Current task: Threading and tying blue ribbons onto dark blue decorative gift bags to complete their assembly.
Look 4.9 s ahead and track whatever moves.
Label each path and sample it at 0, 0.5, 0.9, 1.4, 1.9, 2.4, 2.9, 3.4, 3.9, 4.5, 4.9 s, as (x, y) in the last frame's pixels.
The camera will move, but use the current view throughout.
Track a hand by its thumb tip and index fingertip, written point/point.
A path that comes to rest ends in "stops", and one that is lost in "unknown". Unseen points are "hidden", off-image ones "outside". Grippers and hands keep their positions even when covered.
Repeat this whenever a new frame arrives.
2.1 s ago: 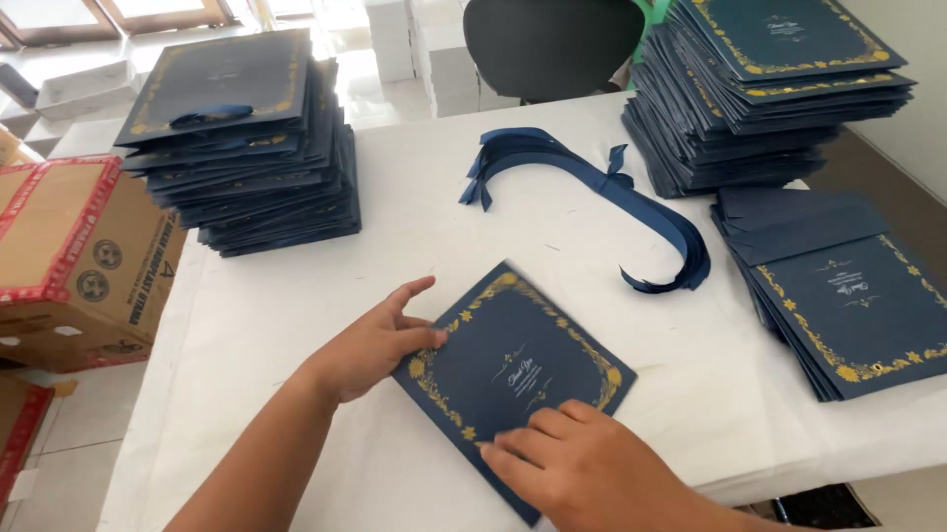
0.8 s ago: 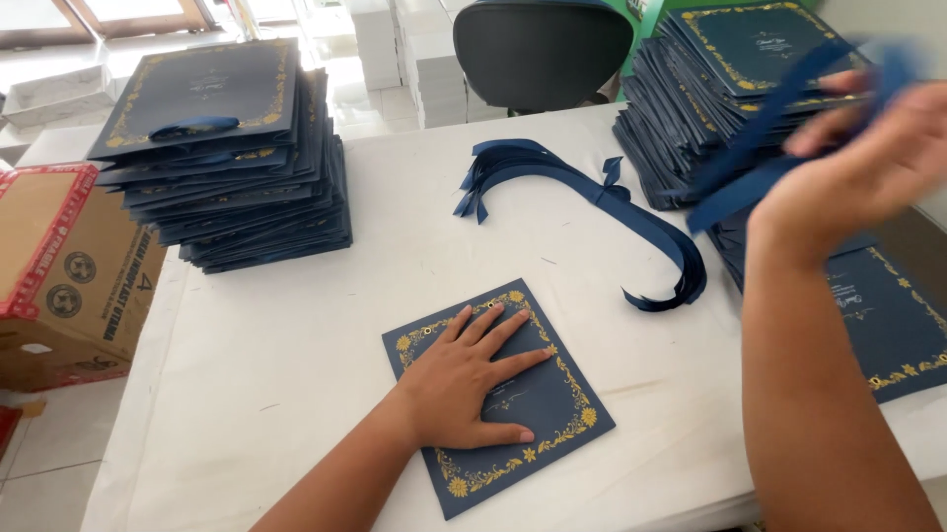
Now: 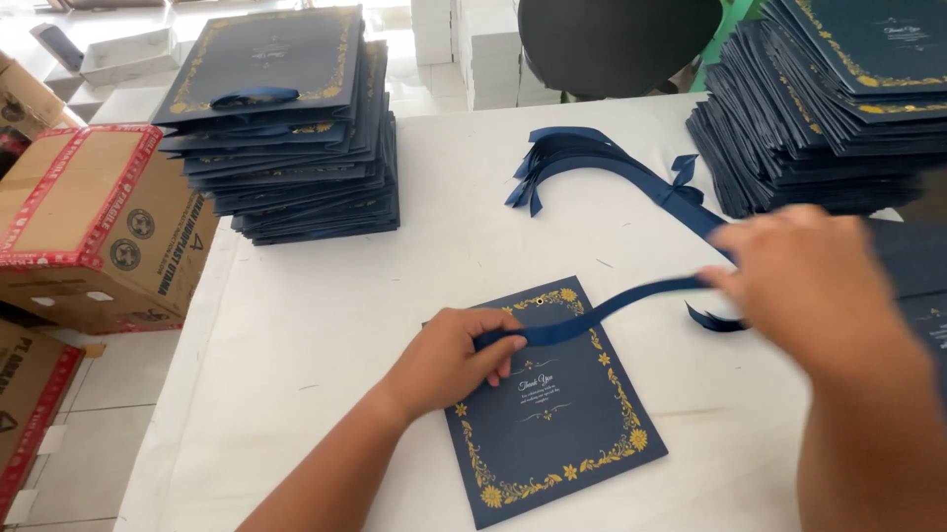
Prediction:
single blue satin ribbon: (607, 307) (655, 313) (657, 305) (658, 301) (648, 294) (648, 297) (651, 297) (646, 293) (642, 295) stops
left hand: (520, 340)/(527, 355) (512, 333)/(523, 313) (493, 287)/(506, 267) (513, 303)/(514, 284) (516, 312)/(518, 300) (507, 299)/(519, 293) (517, 307)/(519, 298) (516, 316)/(520, 305) (509, 319)/(519, 314) (520, 320)/(519, 303) (513, 317)/(519, 310)
right hand: (707, 278)/(727, 256) (523, 302)/(517, 306) (532, 296)/(529, 301) (535, 312)/(534, 296) (524, 317)/(523, 290) (536, 311)/(531, 312) (530, 310)/(530, 308) (535, 313)/(529, 314) stops

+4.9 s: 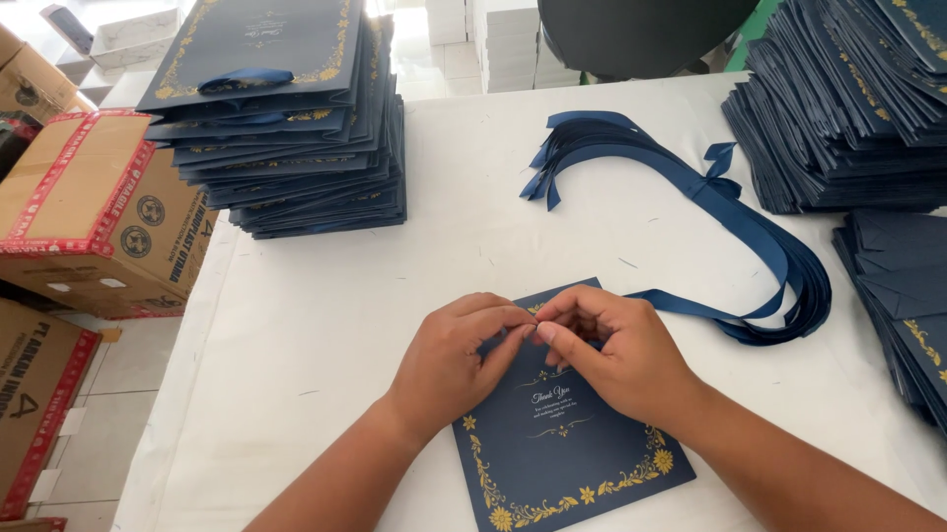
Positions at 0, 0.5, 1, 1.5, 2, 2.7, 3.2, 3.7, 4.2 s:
dark blue gift bag with gold floral border: (556, 403) (556, 403) (558, 416) (551, 438) (562, 442) stops
single blue satin ribbon: (669, 301) (655, 288) (657, 271) (659, 278) (655, 291) (657, 295) (657, 297) (653, 296) (648, 295)
left hand: (526, 328)/(533, 320) (540, 321)/(542, 312) (536, 367)/(522, 298) (500, 337)/(520, 355) (532, 349)/(543, 341) (524, 344)/(543, 351) (527, 335)/(542, 339) stops
right hand: (546, 328)/(537, 327) (552, 317)/(554, 316) (563, 324)/(570, 328) (539, 339)/(553, 347) (556, 343)/(559, 353) (545, 345)/(567, 366) (543, 340)/(560, 354) (543, 342)/(540, 341) (541, 335)/(560, 356)

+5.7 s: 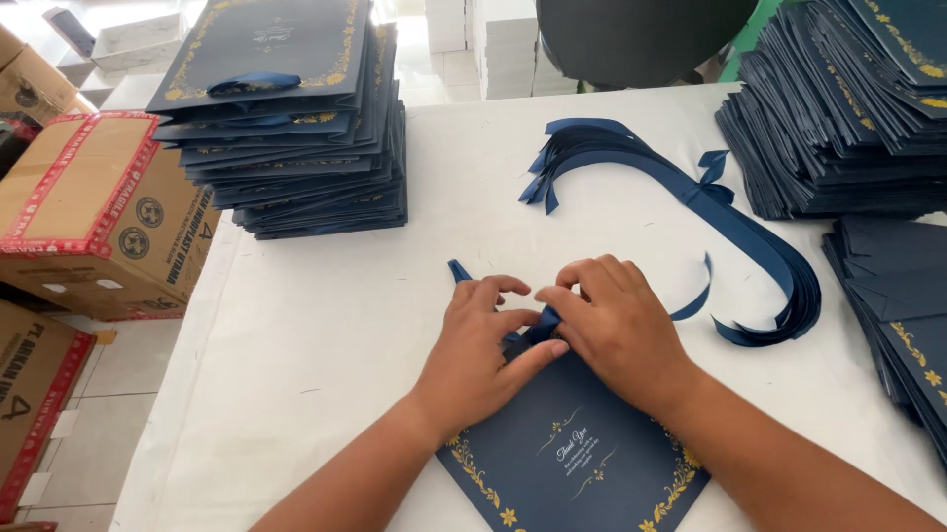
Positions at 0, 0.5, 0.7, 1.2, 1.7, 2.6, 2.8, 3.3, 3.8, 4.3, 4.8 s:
dark blue gift bag with gold floral border: (571, 443) (558, 439) (588, 451) (629, 456) stops
single blue satin ribbon: (547, 321) (495, 316) (484, 304) (564, 412) (593, 417) (596, 405) (598, 411) (593, 414) (598, 423) (598, 432) (591, 436)
left hand: (562, 344)/(539, 327) (462, 256)/(474, 263) (377, 227)/(402, 226) (545, 323)/(558, 312) (526, 302)/(524, 300) (516, 312)/(528, 289) (528, 328)/(539, 303) (518, 321)/(527, 307) (524, 318)/(525, 288) (532, 328)/(535, 313) (526, 334)/(535, 327)
right hand: (559, 309)/(547, 295) (511, 407)/(517, 328) (544, 411)/(566, 337) (564, 349)/(534, 315) (552, 348)/(534, 343) (561, 315)/(548, 301) (568, 322)/(545, 316) (547, 325)/(539, 316) (551, 322)/(543, 330) (547, 330)/(544, 333) (541, 341)/(545, 352)

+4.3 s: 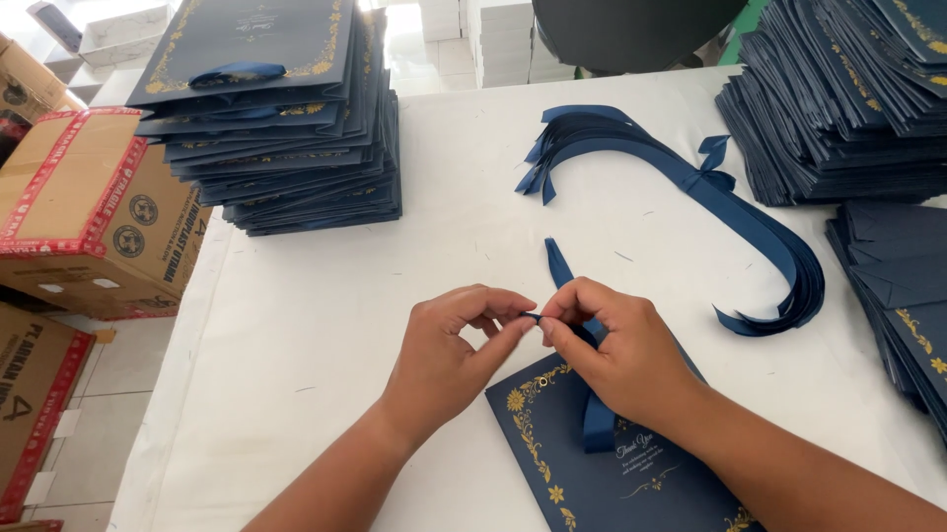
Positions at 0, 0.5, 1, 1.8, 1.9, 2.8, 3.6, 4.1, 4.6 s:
single blue satin ribbon: (599, 429) (593, 433) (600, 433) (595, 424) (600, 430) (627, 452) (639, 467) (643, 475) (639, 439)
left hand: (530, 323)/(534, 308) (524, 329)/(534, 322) (531, 340)/(536, 330) (527, 328)/(532, 323) (527, 330)/(533, 327) (534, 365)/(524, 380) (528, 380)/(536, 375) (526, 379)/(533, 375) (511, 377)/(528, 360)
right hand: (546, 325)/(544, 328) (540, 336)/(545, 347) (548, 320)/(537, 331) (546, 325)/(541, 325) (544, 328)/(542, 322) (565, 371)/(578, 384) (558, 381)/(568, 389) (549, 386)/(561, 393) (597, 260)/(596, 285)

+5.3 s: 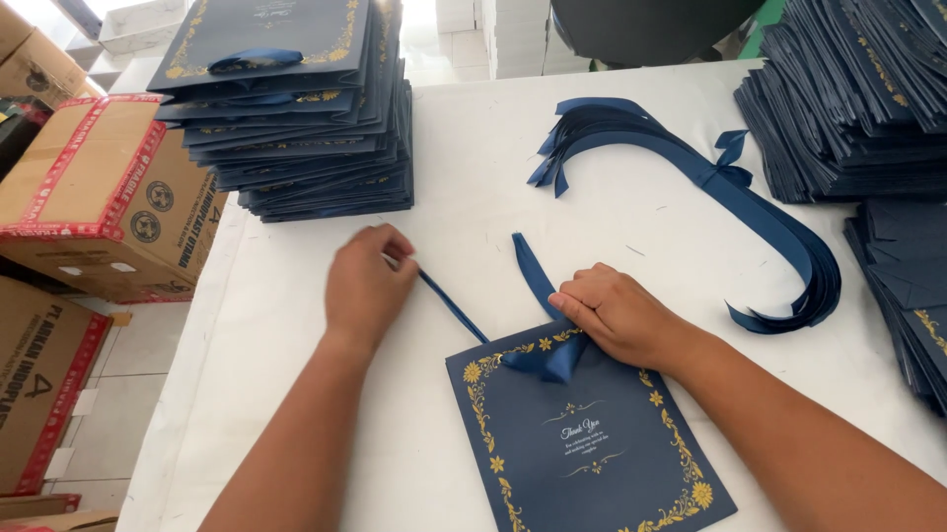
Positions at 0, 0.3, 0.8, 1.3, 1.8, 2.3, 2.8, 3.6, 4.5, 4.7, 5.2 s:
dark blue gift bag with gold floral border: (583, 432) (565, 439) (567, 441) (547, 444) (554, 440) stops
single blue satin ribbon: (547, 361) (541, 357) (542, 359) (536, 350) (527, 349) (538, 348) (544, 350) (547, 343) stops
left hand: (405, 265)/(409, 258) (392, 245)/(406, 213) (482, 309)/(444, 330) (482, 298)/(480, 282) (499, 351)/(504, 347) (496, 304)/(518, 277) (479, 303)/(462, 316) (472, 277)/(491, 254) (521, 212)/(520, 202) (520, 207)/(526, 203) (528, 207)/(525, 210)
right hand: (556, 293)/(583, 323) (565, 271)/(573, 309) (554, 305)/(561, 306) (561, 274)/(573, 258) (547, 354)/(551, 351) (558, 310)/(542, 307) (575, 289)/(589, 305) (579, 263)/(583, 260) (536, 223)/(533, 217) (541, 212)/(540, 220) (545, 212)/(550, 226)

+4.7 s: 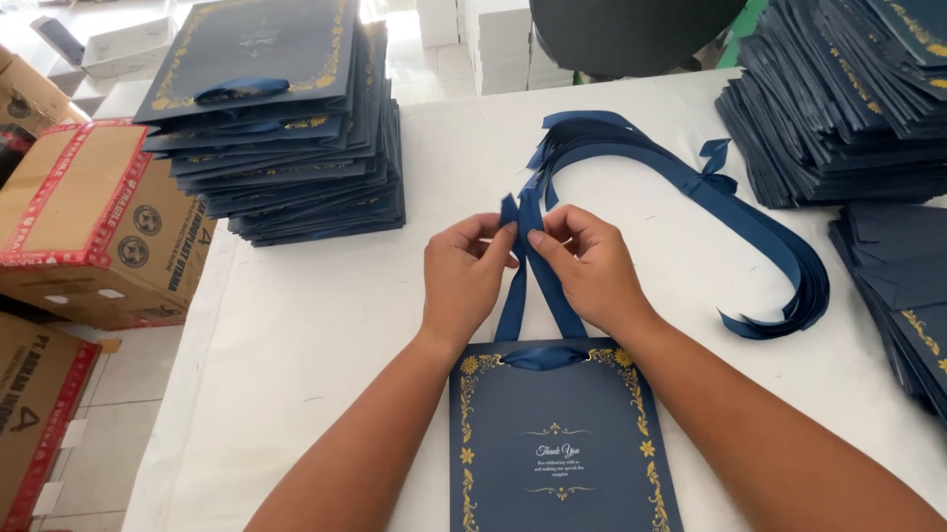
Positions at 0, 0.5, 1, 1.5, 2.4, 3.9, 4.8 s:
dark blue gift bag with gold floral border: (559, 457) (559, 457) (559, 457) (559, 457) (559, 457) (545, 393) (556, 356)
single blue satin ribbon: (543, 356) (543, 358) (541, 358) (541, 359) (542, 354) (508, 255) (504, 255)
left hand: (512, 227)/(519, 222) (521, 227)/(518, 230) (508, 221)/(509, 220) (521, 223)/(520, 225) (528, 245)/(526, 231) (446, 185)/(454, 199) (495, 221)/(476, 202)
right hand: (534, 230)/(533, 238) (538, 230)/(544, 243) (524, 240)/(526, 247) (528, 227)/(521, 225) (519, 252)/(518, 248) (522, 285)/(516, 256) (519, 255)/(514, 254)

